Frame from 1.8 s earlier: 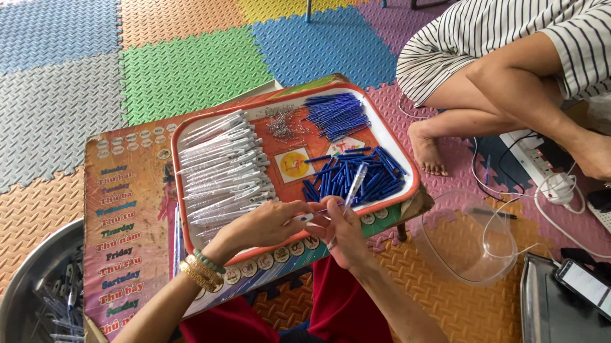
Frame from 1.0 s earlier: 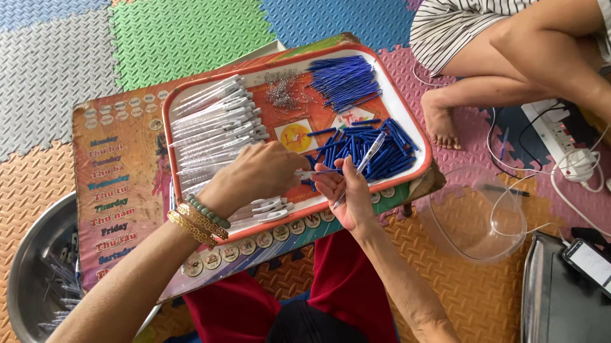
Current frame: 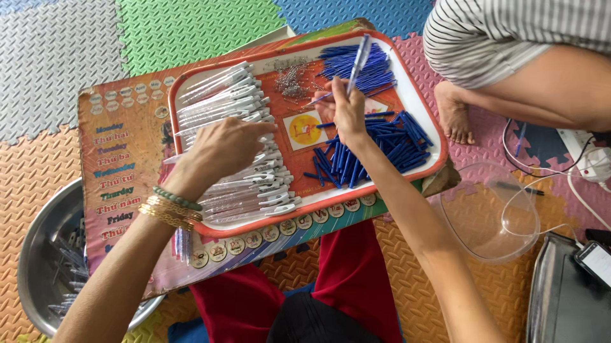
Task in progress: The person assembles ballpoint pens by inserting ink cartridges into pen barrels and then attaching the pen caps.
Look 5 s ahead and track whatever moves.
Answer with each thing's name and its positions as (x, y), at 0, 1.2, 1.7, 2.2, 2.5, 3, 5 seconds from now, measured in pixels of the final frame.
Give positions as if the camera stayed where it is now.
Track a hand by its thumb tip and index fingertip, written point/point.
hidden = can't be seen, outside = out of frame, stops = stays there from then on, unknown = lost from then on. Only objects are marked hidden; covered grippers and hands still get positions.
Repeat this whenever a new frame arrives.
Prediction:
assembled blue and clear pen: (356, 69) (393, 62) (362, 76) (427, 94) (401, 194) (373, 202) (357, 199)
clear pen barrel with white clip: (205, 151) (221, 139) hidden hidden hidden hidden hidden
thin blue ink refill: (323, 97) (371, 79) (357, 93) stops
left hand: (255, 144)/(274, 133) (250, 131)/(251, 120) (236, 136)/(237, 119) (182, 196)/(171, 177) (189, 209)/(175, 188) (184, 230)/(173, 197) (210, 226)/(219, 215)
right hand: (338, 77)/(329, 84) (377, 74)/(385, 74) (364, 85)/(367, 78) (414, 95)/(390, 125) (392, 194)/(352, 194) (361, 204)/(339, 201) (342, 195)/(325, 200)

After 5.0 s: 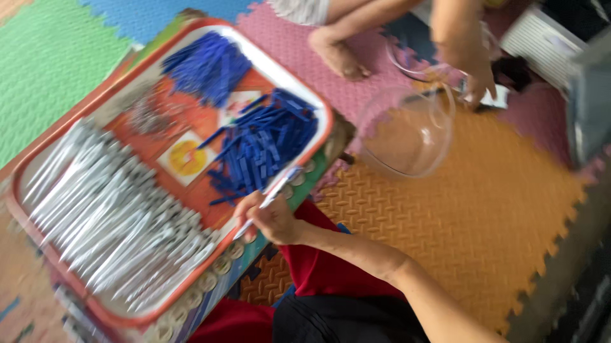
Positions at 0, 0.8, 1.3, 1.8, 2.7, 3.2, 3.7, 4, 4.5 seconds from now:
assembled blue and clear pen: (268, 201) (266, 217) (270, 218) (272, 222) (270, 201) (184, 181) (187, 130) (201, 130) (212, 141)
clear pen with white clip: hidden (113, 332) (142, 317) (134, 320) (121, 336) outside outside outside outside
blue pen plunger: hidden (186, 217) (202, 210) (202, 209) (196, 214) (200, 213) (205, 191) (217, 185) (231, 155)
left hand: (133, 315)/(141, 295) (189, 259)/(203, 232) (210, 251)/(216, 227) (212, 249)/(217, 224) (206, 246)/(213, 221) (209, 241)/(214, 211) (225, 247)/(225, 214) (231, 249)/(232, 215) (229, 251)/(231, 218)
right hand: (248, 208)/(240, 219) (217, 250)/(224, 241) (216, 248)/(225, 242) (217, 246)/(224, 239) (227, 218)/(243, 240) (177, 215)/(180, 227) (184, 154)/(195, 164) (200, 155)/(206, 162) (217, 163)/(229, 165)

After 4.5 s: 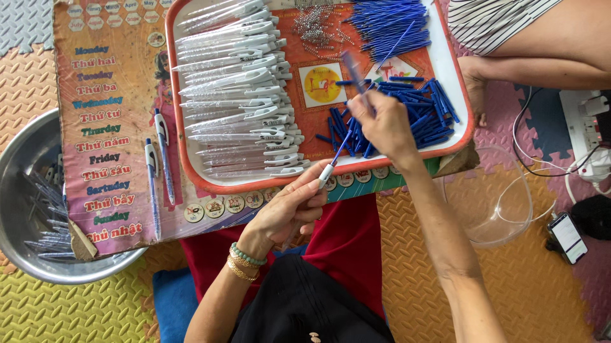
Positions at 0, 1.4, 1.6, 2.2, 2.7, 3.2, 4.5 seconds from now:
assembled blue and clear pen: (359, 84) (368, 93) (377, 93) (405, 88) (441, 90) stops
clear pen with white clip: (306, 203) (312, 207) (310, 207) (309, 209) (280, 203) (237, 105) (227, 106)
thin blue ink refill: (341, 148) (344, 150) (347, 150) (355, 148) (362, 143) (365, 134) (370, 126)
left hand: (316, 182)/(330, 157) (330, 168)/(335, 171) (331, 168)/(336, 174) (330, 174)/(343, 170) (315, 182)/(324, 160) (276, 95)/(276, 83) (345, 149)/(345, 137)
right hand: (347, 105)/(353, 114) (353, 121)/(356, 133) (355, 121)/(358, 135) (375, 112)/(376, 126) (409, 100)/(402, 115) (411, 98)/(399, 113) (398, 100)/(394, 110)

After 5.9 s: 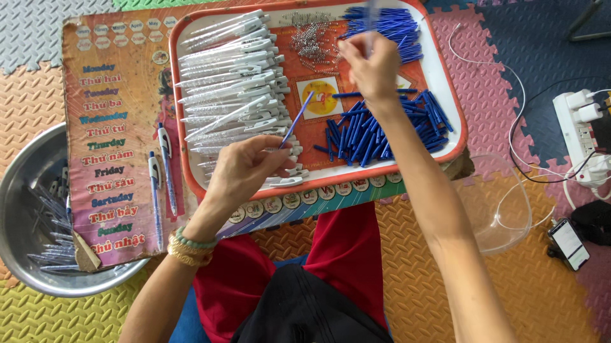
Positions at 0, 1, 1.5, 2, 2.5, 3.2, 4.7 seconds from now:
assembled blue and clear pen: (369, 27) (407, 26) (445, 54) (399, 83) (312, 76) (436, 135) (372, 196)
thin blue ink refill: (297, 119) (338, 66) (395, 73) stops
clear pen with white clip: (156, 200) (156, 200) (156, 200) (156, 200) (157, 199) (144, 198) (295, 207)
blue pen plunger: (151, 154) (151, 154) (151, 154) (151, 154) (143, 150) (132, 144) (298, 157)
left hand: (286, 155)/(291, 150) (317, 84)/(310, 95) (370, 81)/(371, 75) (168, 68)/(177, 87) (169, 169)/(152, 154) (154, 199)/(152, 178) (302, 207)/(306, 181)
right hand: (341, 41)/(342, 50) (398, 30)/(397, 49) (435, 59)/(438, 79) (398, 94)/(407, 89) (316, 84)/(315, 78) (444, 123)/(400, 130) (313, 194)/(325, 193)

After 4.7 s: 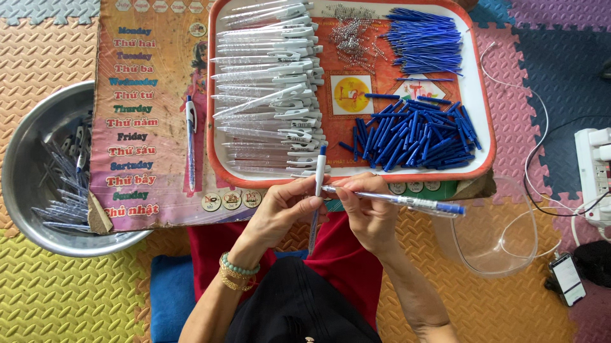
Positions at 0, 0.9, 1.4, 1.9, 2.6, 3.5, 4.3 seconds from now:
assembled blue and clear pen: (396, 199) (395, 160) (396, 160) (391, 156) (388, 146) (432, 115) (429, 113)
clear pen with white clip: (317, 198) (322, 214) (325, 217) (318, 218) (323, 222) (319, 237) (312, 233)
blue pen plunger: (323, 150) (357, 173) (358, 179) (354, 181) (365, 176) (404, 141) hidden
left hand: (321, 200)/(327, 175) (328, 198)/(346, 181) (330, 204)/(348, 180) (329, 207)/(348, 178) (342, 200)/(361, 175) (340, 193)/(347, 189) (335, 194)/(341, 188)
right hand: (337, 188)/(348, 189) (355, 176)/(343, 171) (364, 162)/(355, 172) (360, 167)/(354, 169) (363, 168)/(361, 171) (404, 125)/(407, 135) (426, 128)/(431, 118)

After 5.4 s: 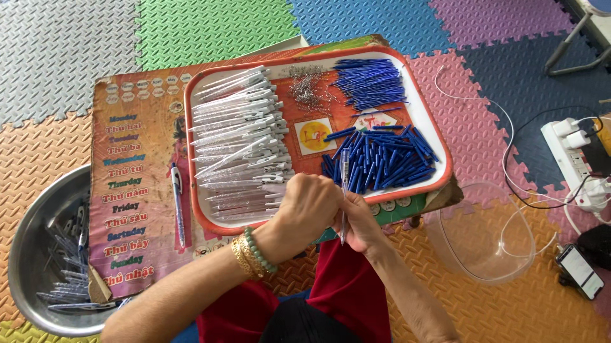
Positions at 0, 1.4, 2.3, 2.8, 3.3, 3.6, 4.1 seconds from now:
assembled blue and clear pen: (344, 195) (397, 135) (419, 81) (379, 89) (345, 66) stops
clear pen with white clip: (310, 224) (285, 224) (274, 232) (276, 140) (258, 117) (247, 101) (226, 74)
thin blue ink refill: hidden (345, 176) (375, 114) hidden hidden hidden hidden
left hand: (323, 198)/(327, 205) (314, 199)/(328, 189) (303, 208)/(320, 195) (306, 132)/(318, 128) (308, 103)/(307, 108) (311, 98)/(305, 106) (260, 78)/(263, 63)
right hand: (338, 193)/(330, 202) (378, 144)/(372, 151) (404, 83)/(404, 86) (370, 104)/(377, 113) (356, 73)/(352, 66) (356, 68)/(353, 68) (359, 65)/(357, 62)

